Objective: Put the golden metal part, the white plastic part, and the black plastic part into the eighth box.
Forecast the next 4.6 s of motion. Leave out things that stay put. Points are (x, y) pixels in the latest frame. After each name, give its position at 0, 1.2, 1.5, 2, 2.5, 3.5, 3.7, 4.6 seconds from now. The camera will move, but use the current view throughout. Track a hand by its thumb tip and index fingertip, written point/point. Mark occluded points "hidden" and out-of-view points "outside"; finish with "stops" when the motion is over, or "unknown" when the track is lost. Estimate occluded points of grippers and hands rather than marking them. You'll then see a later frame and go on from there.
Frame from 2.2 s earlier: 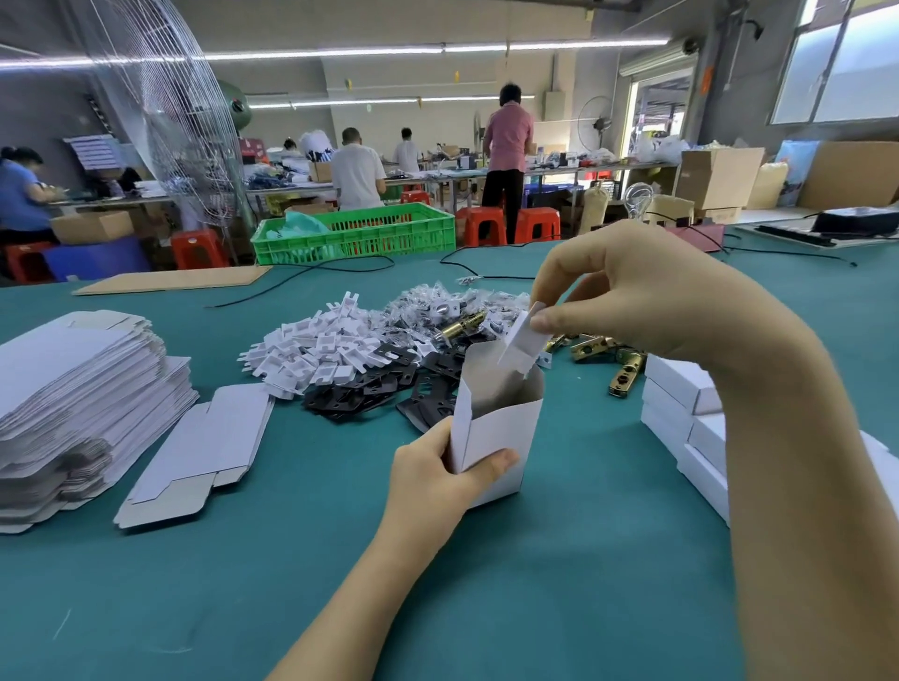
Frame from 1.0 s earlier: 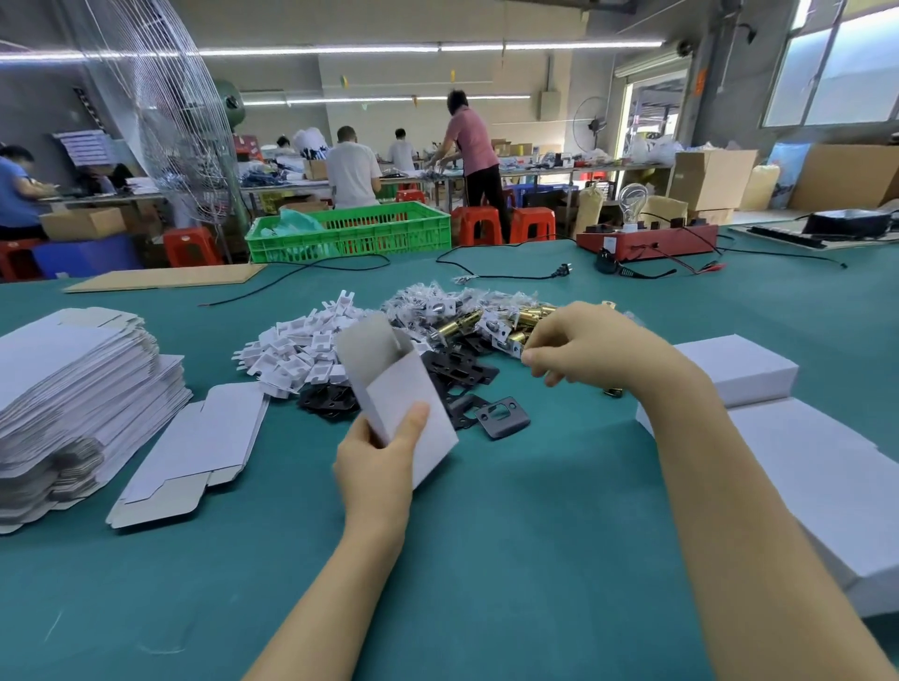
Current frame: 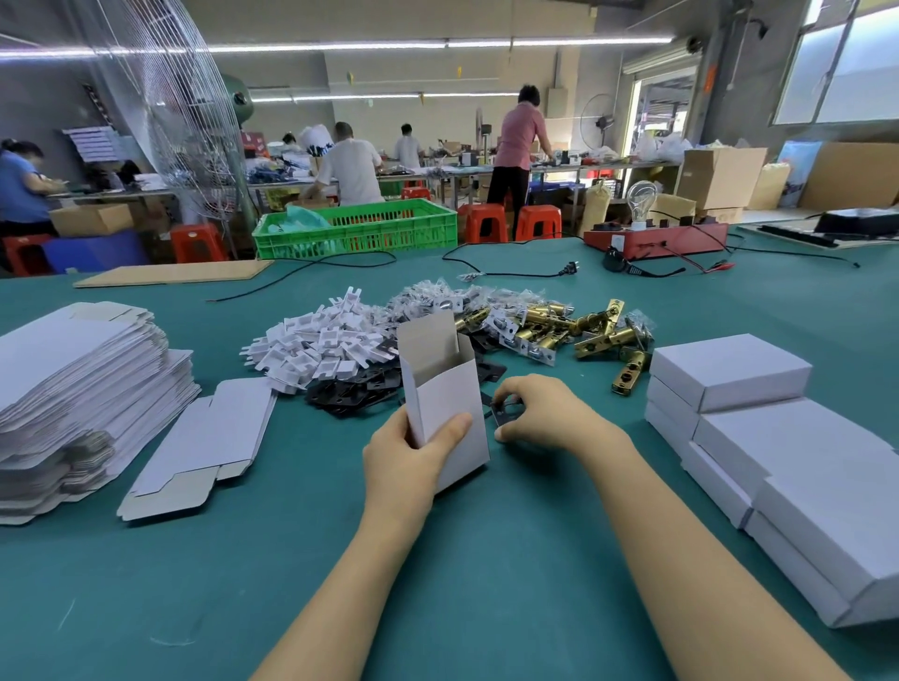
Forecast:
small white cardboard box: (445, 411) (459, 412) (459, 411) (477, 418) (477, 423) (474, 424) (477, 421) (400, 405)
black plastic plate: (508, 411) (538, 347) (542, 325) (542, 290) (485, 343) hidden hidden hidden
left hand: (468, 414)/(450, 406) (478, 423)/(464, 407) (481, 423)/(463, 407) (494, 439)/(483, 409) (498, 449)/(492, 418) (497, 439)/(486, 412) (500, 450)/(490, 415) (425, 401)/(410, 398)
right hand: (494, 431)/(490, 399) (536, 339)/(532, 345) (544, 315)/(530, 338) (551, 282)/(547, 282) (478, 331)/(473, 334) (455, 365)/(459, 366) (484, 329)/(494, 339) (534, 358)/(533, 373)

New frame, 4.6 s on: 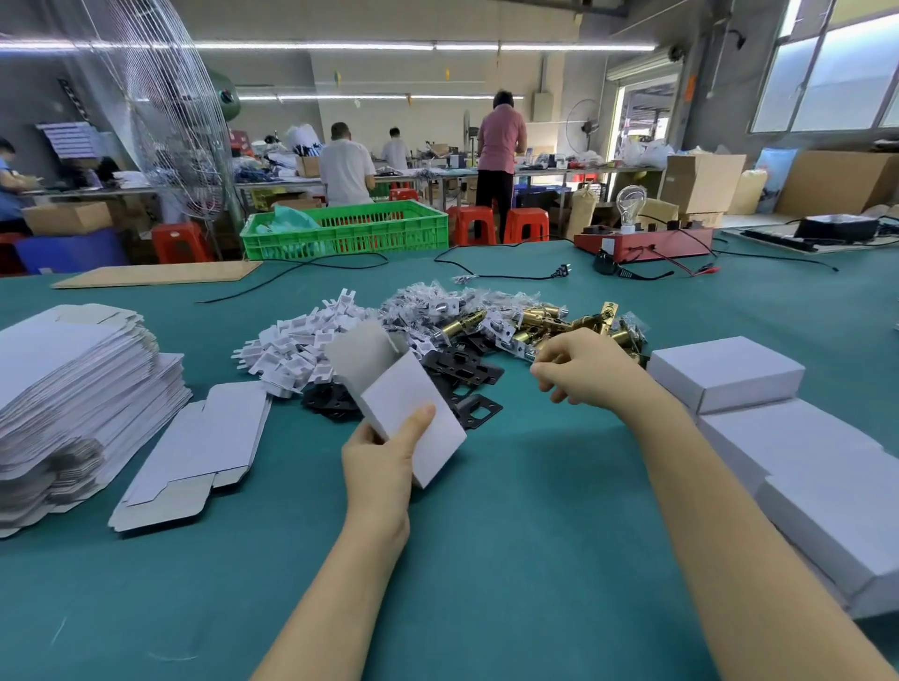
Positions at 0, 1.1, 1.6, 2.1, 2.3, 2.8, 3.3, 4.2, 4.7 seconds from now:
small white cardboard box: (403, 410) (411, 406) (409, 405) (415, 404) (431, 404) (474, 424) (469, 428) (481, 427) (481, 431)
small clear bag of screws: hidden hidden hidden (516, 296) (545, 300) (505, 353) (459, 394) (495, 392) (474, 411)
left hand: (429, 405)/(413, 402) (437, 409)/(424, 402) (436, 408)/(423, 400) (444, 408)/(429, 400) (462, 413)/(448, 401) (501, 446)/(486, 408) (495, 441)/(479, 410) (508, 450)/(494, 410) (510, 450)/(501, 411)
right hand: (536, 362)/(535, 376) (420, 353)/(421, 333) (420, 339)/(425, 327) (516, 310)/(518, 311) (544, 317)/(554, 313) (517, 336)/(503, 335) (450, 368)/(456, 360) (481, 357)/(485, 354) (463, 382)/(470, 384)

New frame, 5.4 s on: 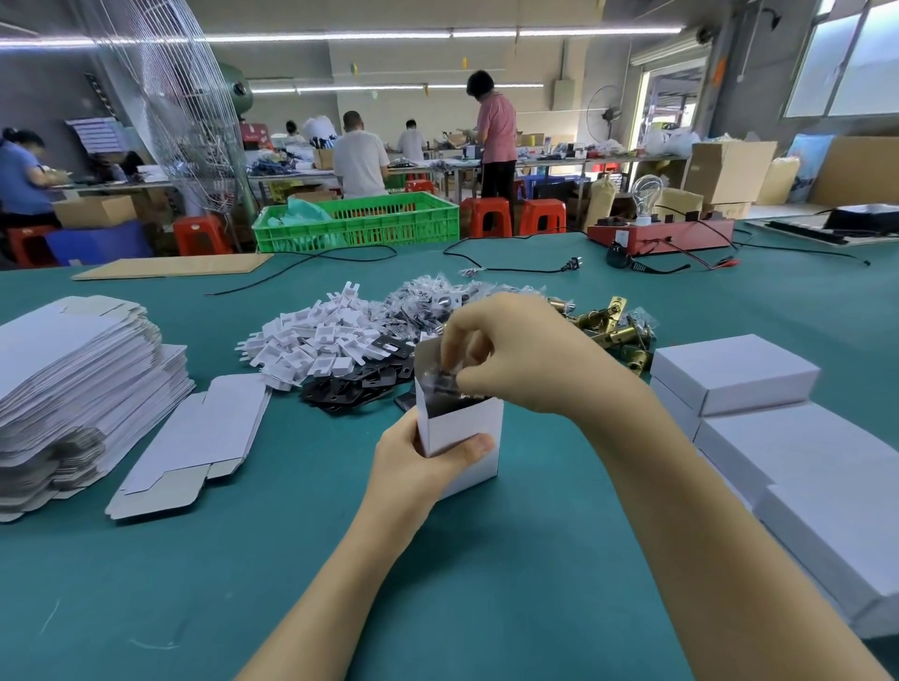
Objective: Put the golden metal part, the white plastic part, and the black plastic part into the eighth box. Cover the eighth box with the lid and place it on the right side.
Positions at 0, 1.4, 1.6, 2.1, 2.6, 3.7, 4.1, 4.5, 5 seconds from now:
left hand: (488, 436)/(474, 402) (487, 434)/(475, 407) (492, 434)/(474, 408) (469, 421)/(458, 388) (472, 408)/(466, 388) (433, 384)/(450, 365) (435, 388)/(451, 349) (433, 385)/(453, 352) (451, 386)/(458, 388)
right hand: (464, 373)/(442, 370) (437, 391)/(429, 396) (461, 384)/(451, 393) (573, 336)/(546, 341) (509, 366)/(466, 376) (495, 358)/(439, 372) (481, 372)/(443, 379) (484, 369)/(470, 347) (500, 371)/(465, 382)

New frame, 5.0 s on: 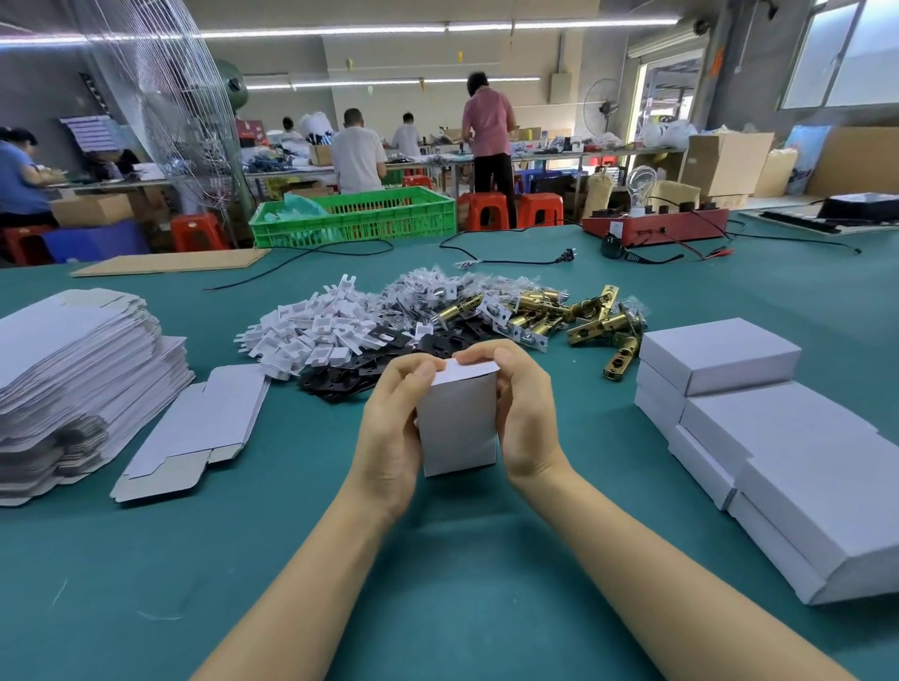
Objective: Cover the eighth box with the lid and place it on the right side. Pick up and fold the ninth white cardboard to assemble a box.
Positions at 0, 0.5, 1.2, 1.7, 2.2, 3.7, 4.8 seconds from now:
small white cardboard box: (457, 414) (458, 411) (455, 412) (456, 416) (456, 416) (611, 259) (777, 395)
left hand: (442, 367)/(449, 370) (435, 372)/(446, 355) (431, 365)/(448, 359) (434, 377)/(451, 370) (437, 385)/(447, 376) (416, 376)/(446, 413) (447, 389)/(462, 423)
right hand: (490, 353)/(456, 365) (477, 365)/(467, 348) (472, 359)/(467, 354) (479, 366)/(473, 357) (469, 370)/(472, 372) (581, 245)/(577, 257) (705, 427)/(765, 357)

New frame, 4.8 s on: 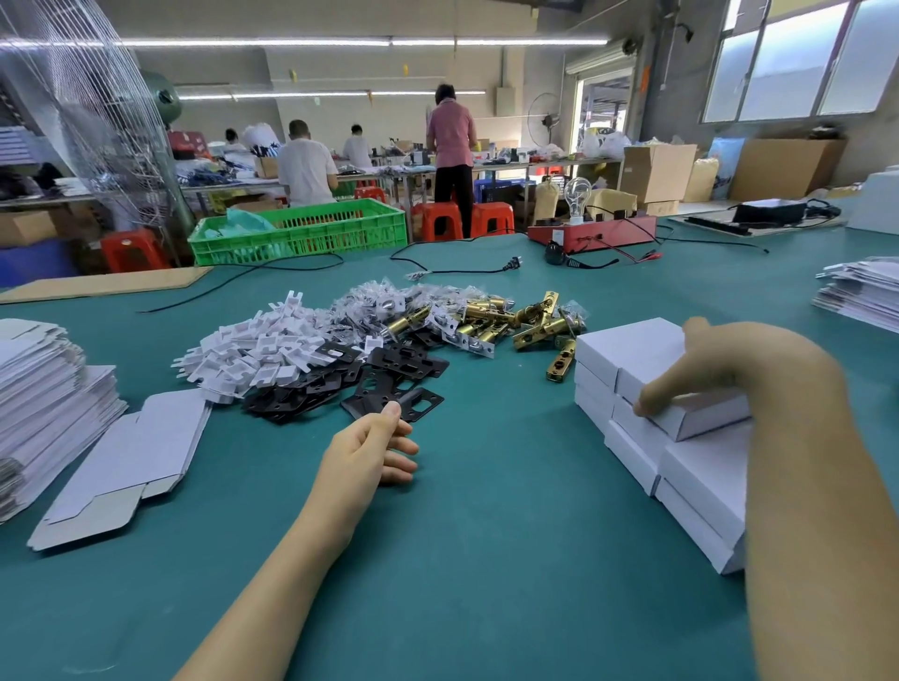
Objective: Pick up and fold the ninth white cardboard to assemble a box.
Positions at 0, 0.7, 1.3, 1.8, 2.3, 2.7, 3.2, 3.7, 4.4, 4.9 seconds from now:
white cardboard box blank: (128, 462) (128, 462) (128, 462) (122, 462) (289, 410) (404, 416) (380, 383) (401, 389) (400, 386) (394, 406)
left hand: (391, 402)/(409, 434) (402, 417)/(413, 443) (213, 427)/(179, 412) (172, 451)/(157, 464) (236, 410)/(264, 445) (386, 432)/(375, 420) (332, 389)/(349, 385) (347, 389)/(367, 390) (404, 403)/(342, 365) (422, 470)/(351, 388)
right hand: (630, 420)/(680, 352) (441, 372)/(469, 404) (454, 388)/(458, 425) (457, 388)/(457, 417) (450, 388)/(450, 415) (423, 401)/(420, 400) (437, 366)/(464, 350) (437, 356)/(446, 338) (429, 359)/(450, 343) (397, 401)/(426, 403)

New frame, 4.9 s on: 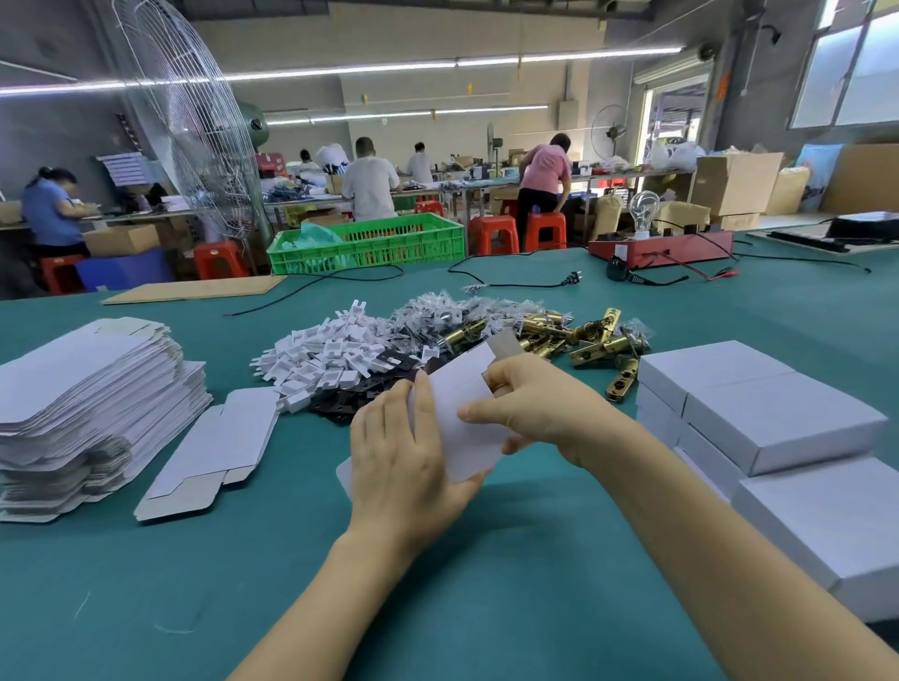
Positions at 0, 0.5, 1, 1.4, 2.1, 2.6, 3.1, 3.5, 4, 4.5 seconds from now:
white cardboard box blank: (457, 414) (480, 434) (469, 432) (462, 411) (463, 397) (457, 394) (443, 404) (445, 405) (447, 409) (454, 415)
left hand: (477, 480)/(413, 395) (514, 456)/(437, 404) (471, 390)/(443, 403) (452, 377)/(442, 404) (428, 382)/(417, 339) (405, 350)/(475, 350) (413, 356)/(465, 353) (413, 361)/(444, 329) (417, 365)/(423, 313) (414, 358)/(430, 346)
right hand: (458, 410)/(485, 414) (468, 395)/(515, 382) (456, 344)/(470, 330) (500, 347)/(477, 378) (495, 339)/(463, 361) (500, 321)/(456, 335) (482, 337)/(424, 365) (483, 333)/(431, 373) (477, 349)/(459, 333) (485, 347)/(460, 347)

